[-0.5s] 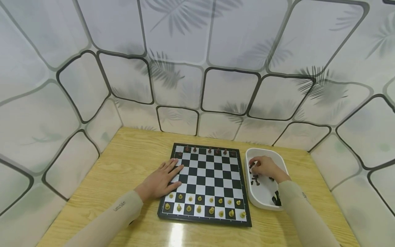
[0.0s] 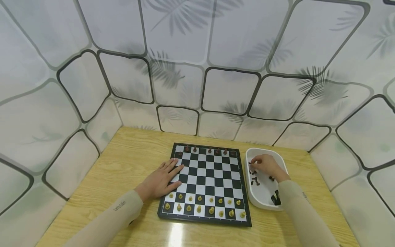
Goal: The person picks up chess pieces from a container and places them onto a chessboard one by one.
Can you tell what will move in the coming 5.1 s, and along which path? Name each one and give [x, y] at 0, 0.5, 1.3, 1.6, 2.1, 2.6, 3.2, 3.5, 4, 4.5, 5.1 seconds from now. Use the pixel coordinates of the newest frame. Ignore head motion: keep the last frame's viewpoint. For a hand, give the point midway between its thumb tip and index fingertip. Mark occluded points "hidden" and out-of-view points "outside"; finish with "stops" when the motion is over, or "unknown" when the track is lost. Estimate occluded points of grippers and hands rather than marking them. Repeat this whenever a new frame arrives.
dark brown chess queen: [251, 163] [250, 155] [234, 148] [224, 147] [211, 146] [204, 148] [203, 150] stops
right hand: [250, 165] [249, 155] [233, 146] [223, 145] [210, 142] [203, 146] [202, 148] [202, 148] [217, 141] [242, 144] [256, 157]

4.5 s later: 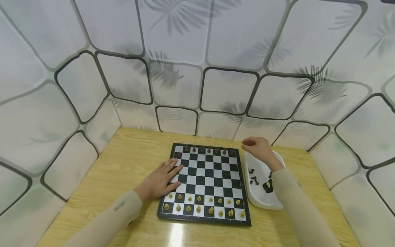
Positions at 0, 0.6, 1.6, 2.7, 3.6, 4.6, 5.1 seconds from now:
dark brown chess pawn: [252, 171] [252, 171] [252, 171] [254, 166] [249, 152] [221, 145] [202, 150]
right hand: [242, 144] [255, 156] [252, 169] [254, 166] [248, 152] [220, 144] [202, 148]

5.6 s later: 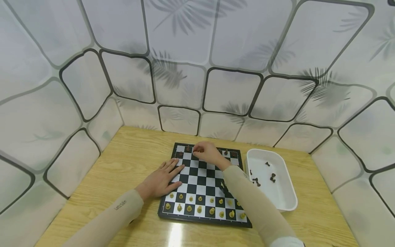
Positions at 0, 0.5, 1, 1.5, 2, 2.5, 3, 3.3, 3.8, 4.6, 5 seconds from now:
right hand: [193, 152] [187, 155] [186, 154] [188, 151] [212, 143] [242, 150] [256, 166] [256, 175] [254, 180] [250, 182] [251, 181]

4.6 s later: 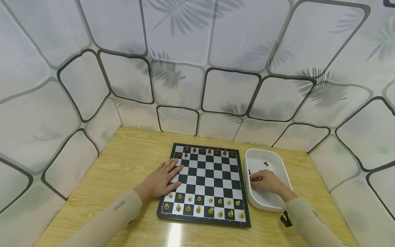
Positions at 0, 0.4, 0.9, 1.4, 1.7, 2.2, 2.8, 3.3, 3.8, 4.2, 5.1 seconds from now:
dark brown chess pawn: [252, 180] [252, 179] [252, 174] [249, 163] [239, 157] [218, 152] [202, 153] [197, 156] [195, 157] stops
right hand: [249, 182] [249, 181] [252, 173] [248, 162] [238, 158] [217, 153] [201, 153] [196, 156] [194, 156] [193, 156] [199, 151]

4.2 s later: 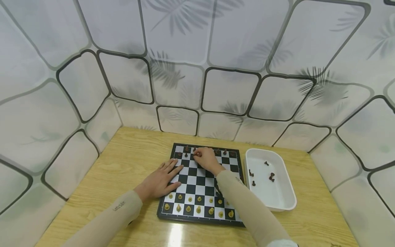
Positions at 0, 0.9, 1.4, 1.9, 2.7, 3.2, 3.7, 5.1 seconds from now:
dark brown chess pawn: [252, 174] [252, 174] [252, 174] [252, 174] [252, 174] [252, 174] [251, 174] [250, 158]
right hand: [194, 156] [199, 151] [229, 146] [252, 152] [253, 167] [250, 172] [252, 174] [249, 154]

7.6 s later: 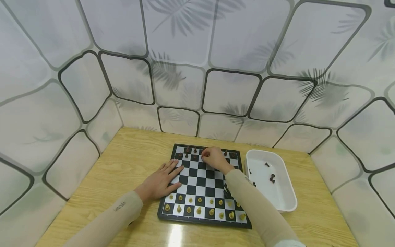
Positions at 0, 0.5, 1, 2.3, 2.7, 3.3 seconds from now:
right hand: [201, 157] [204, 154] [224, 144] [264, 157] [267, 160] [262, 164]

